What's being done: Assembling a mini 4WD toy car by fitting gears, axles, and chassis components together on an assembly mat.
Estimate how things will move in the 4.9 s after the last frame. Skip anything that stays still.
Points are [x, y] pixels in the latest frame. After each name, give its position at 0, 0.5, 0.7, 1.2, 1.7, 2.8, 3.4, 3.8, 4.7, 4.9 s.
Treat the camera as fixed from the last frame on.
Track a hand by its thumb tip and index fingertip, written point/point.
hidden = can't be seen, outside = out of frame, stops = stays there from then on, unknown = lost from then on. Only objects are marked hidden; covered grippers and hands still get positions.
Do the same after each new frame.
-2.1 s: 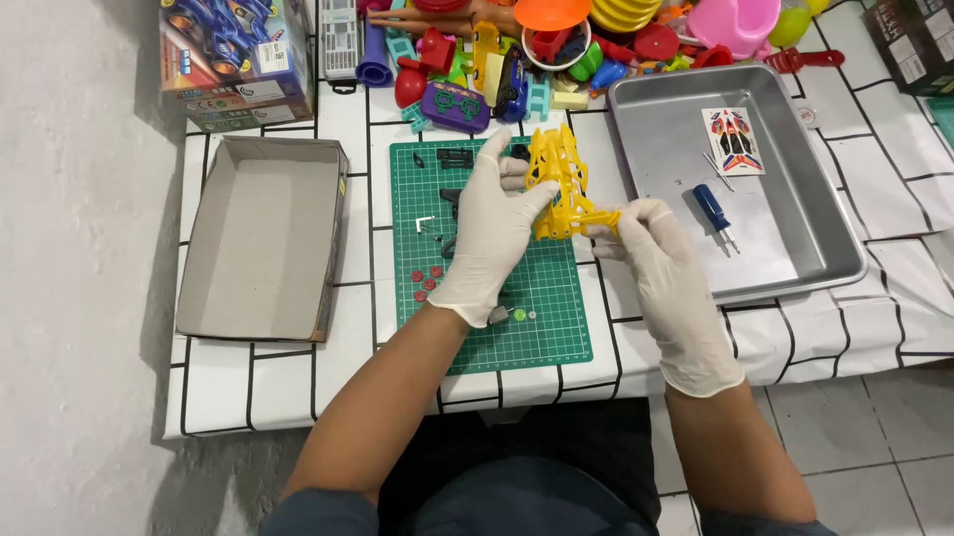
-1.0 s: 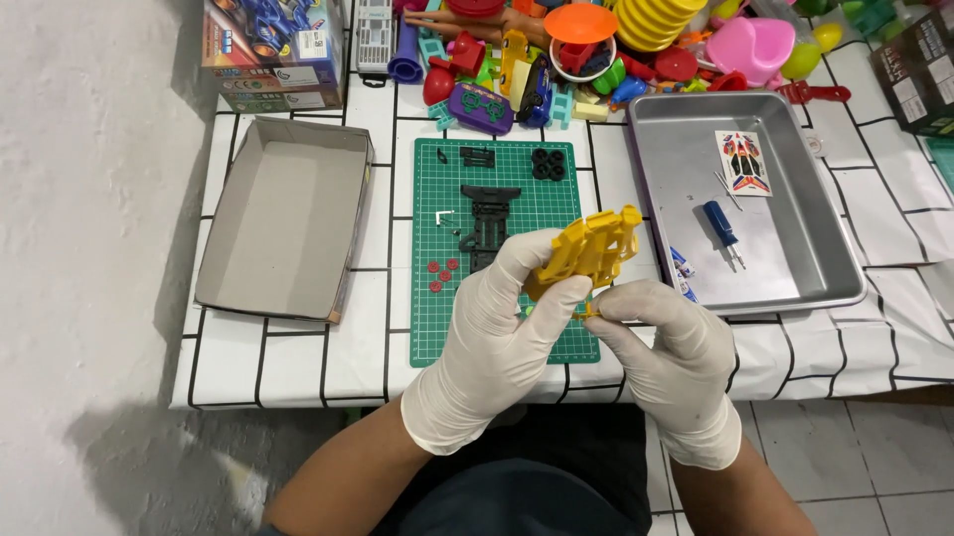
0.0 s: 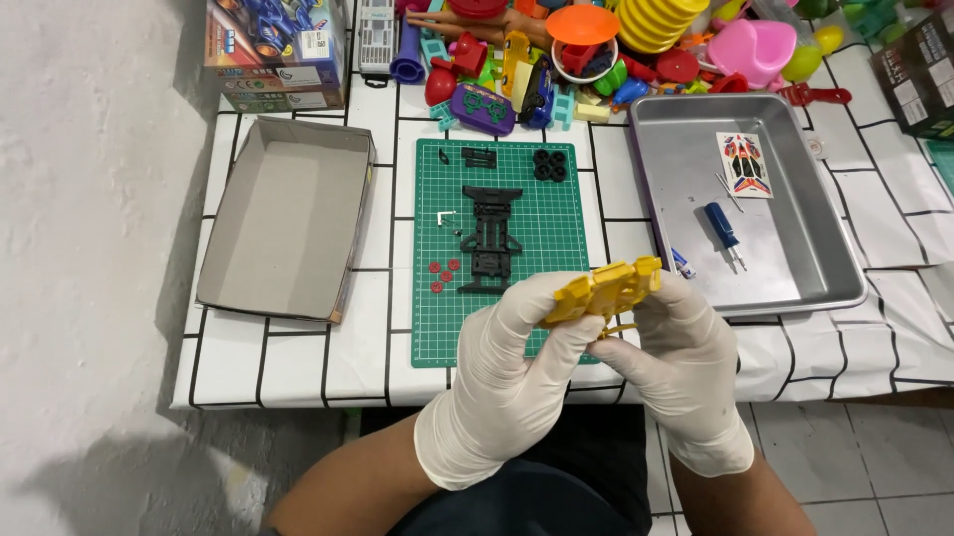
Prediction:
yellow car body shell: [604, 290] [597, 264] [592, 212] [558, 222] [542, 229] [548, 234] stops
small yellow spoiler piece: [617, 329] [604, 317] [588, 290] [567, 266] [547, 267] [555, 267] stops
thin metal axle: [730, 194] [730, 194] [730, 194] [730, 194] [730, 194] [727, 192] [726, 197] [703, 180] hidden hidden
left hand: [588, 322]/[578, 277] [583, 296]/[571, 253] [581, 231]/[574, 185] [500, 253]/[500, 196] [494, 259]/[493, 201] [567, 207]/[573, 179] [532, 192]/[539, 167] [523, 185]/[527, 173] [433, 214]/[435, 220] [427, 215]/[433, 220]
right hand: [598, 352]/[639, 274] [587, 334]/[613, 261] [622, 271]/[621, 204] [577, 237]/[588, 206] [559, 242]/[568, 216] [751, 202]/[751, 216] [744, 216]/[747, 226] [703, 203]/[710, 208] [530, 198]/[523, 182] [559, 199]/[553, 185]

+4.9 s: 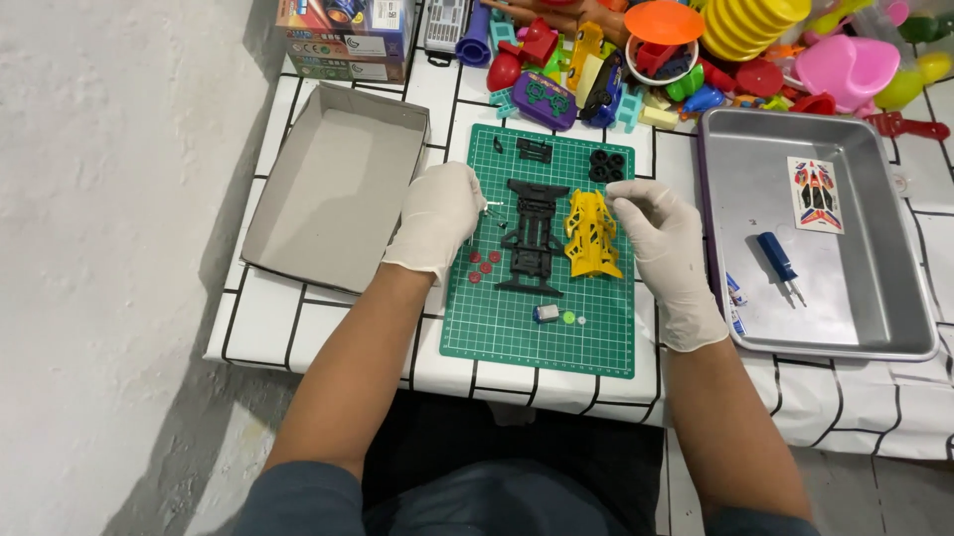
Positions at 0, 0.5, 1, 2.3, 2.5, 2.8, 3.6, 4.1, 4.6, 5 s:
left hand: [472, 200]/[478, 207] [478, 195]/[478, 189] [663, 193]/[646, 207] [742, 199]/[729, 203] [668, 150]/[667, 172] [524, 125]/[524, 133] [490, 184]/[488, 192] [486, 177]/[488, 180] [493, 178]/[498, 175] [513, 186]/[516, 175]
right hand: [613, 202]/[609, 187] [635, 195]/[629, 181] [782, 221]/[779, 232] [779, 218]/[772, 221] [779, 223]/[767, 231] [769, 224]/[759, 231] [600, 189]/[590, 187] [501, 185]/[506, 182] [525, 218]/[520, 184] [542, 248]/[543, 193]

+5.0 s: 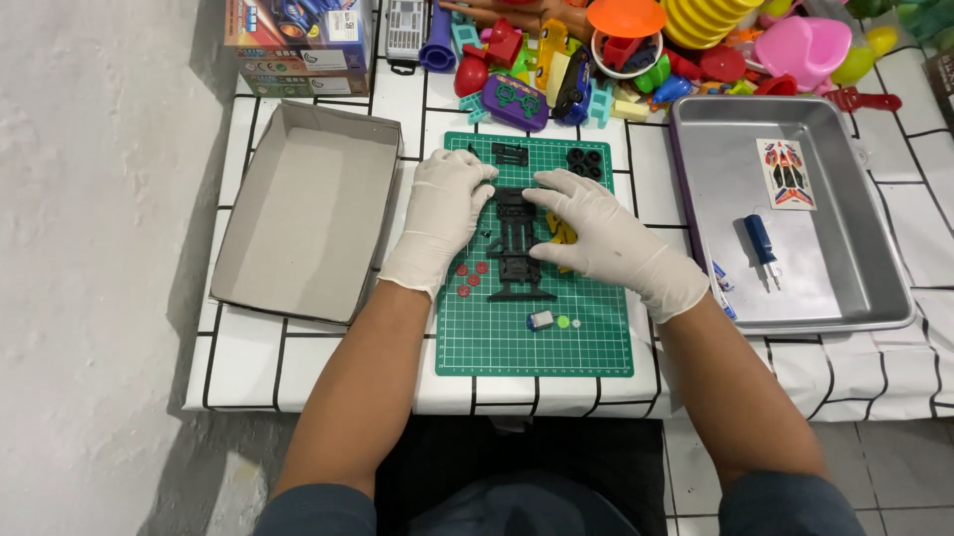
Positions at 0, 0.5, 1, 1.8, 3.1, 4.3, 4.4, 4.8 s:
small silver motor with blue cap: [541, 319] [541, 319] [541, 319] [541, 319] [539, 321] [608, 274] [603, 278] [589, 306]
colorful sticker sheet: [786, 174] [786, 174] [796, 195] [797, 205] stops
blue and white battery: [721, 277] [721, 277] [721, 277] [721, 271] [719, 226] stops
left hand: [492, 191]/[495, 180] [495, 173]/[497, 160] [496, 175]/[499, 160] [493, 180]/[500, 161] [500, 152]/[500, 132] [612, 294]/[609, 269] [605, 299]/[600, 278] [596, 324]/[583, 307]
right hand: [530, 254]/[526, 198] [711, 183]/[724, 151] [793, 228]/[797, 206] [734, 276]/[733, 251] [546, 330]/[535, 308] [606, 285]/[608, 266] [617, 288]/[616, 266] [596, 305]/[594, 308]

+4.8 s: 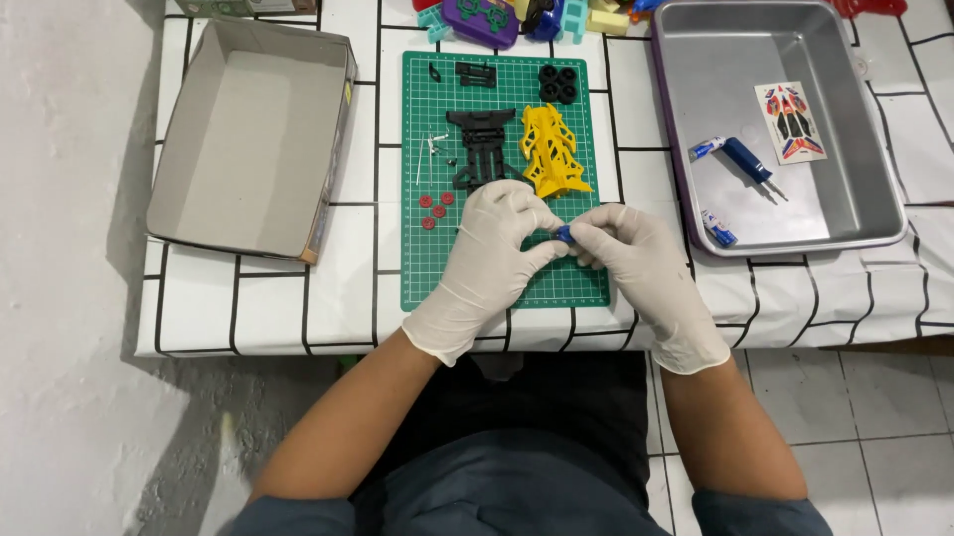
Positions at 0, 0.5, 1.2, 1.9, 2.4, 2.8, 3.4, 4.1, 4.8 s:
small silver motor with blue cap: [565, 234] [558, 237] [556, 241] [550, 245] [548, 243] [549, 229] [538, 261] [552, 249] [573, 221]
tiny white pinion gear: hidden hidden hidden hidden hidden [574, 249] [566, 281] hidden hidden
left hand: [571, 249]/[557, 232] [566, 252]/[550, 239] [564, 254]/[548, 240] [564, 248]/[545, 238] [562, 250]/[547, 238] [557, 233]/[560, 228] [535, 273]/[548, 269] [559, 268]/[556, 250] [432, 97]/[431, 101]
right hand: [570, 228]/[569, 233] [559, 231]/[563, 238] [555, 234]/[562, 242] [553, 244]/[564, 247] [555, 239]/[563, 243] [579, 268]/[597, 232] [549, 292]/[575, 276] [564, 265]/[572, 242] [571, 231]/[565, 208]

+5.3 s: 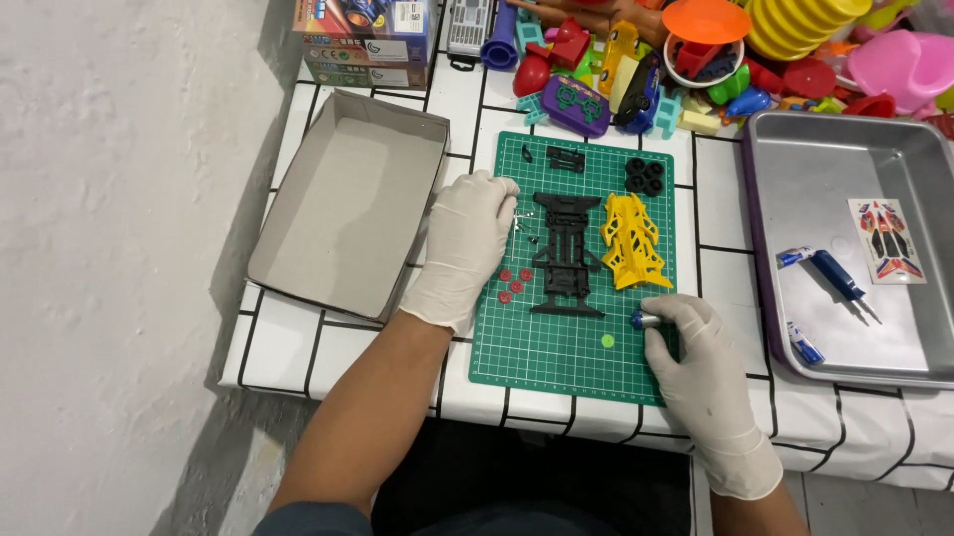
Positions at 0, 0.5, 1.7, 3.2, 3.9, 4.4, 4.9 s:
left hand: [510, 198]/[515, 199] [526, 219]/[533, 221] [531, 225]/[526, 229] [570, 202]/[575, 202] [545, 208]/[554, 203] [553, 210]/[556, 211] [556, 224]/[554, 221]
right hand: [653, 331]/[644, 307] [645, 341]/[644, 324] [663, 277]/[662, 255] [586, 211]/[587, 208] [580, 221]/[583, 222] [578, 223]/[583, 226] [586, 227]/[585, 220]

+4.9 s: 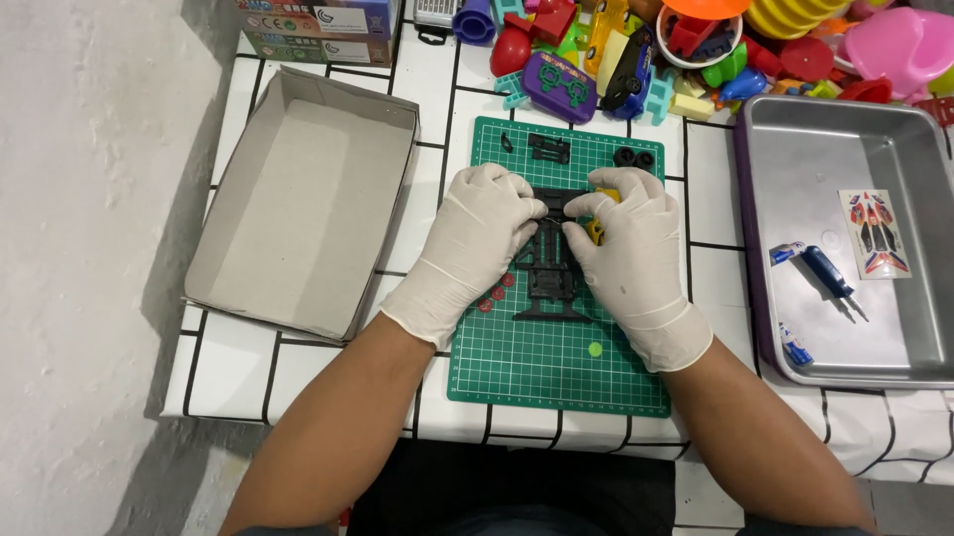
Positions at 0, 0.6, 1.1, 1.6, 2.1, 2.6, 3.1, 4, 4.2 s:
black plastic gear cover: [549, 143] [549, 143] [549, 143] [549, 143] [548, 127] [579, 190] [568, 196] [554, 204] [554, 204]
left hand: [540, 221]/[538, 218] [541, 218]/[541, 214] [544, 220]/[542, 217] [534, 189]/[539, 179] [522, 166]/[520, 146] [561, 192]/[572, 170] [551, 197]/[562, 180] [541, 212]/[540, 201] [540, 212]/[538, 202]
right hand: [574, 226]/[573, 219] [568, 224]/[569, 220] [569, 223]/[573, 213] [592, 161]/[580, 145] [567, 127]/[560, 119] [604, 171]/[584, 175] [588, 205]/[582, 183] [576, 217]/[570, 204] [574, 218]/[568, 204]

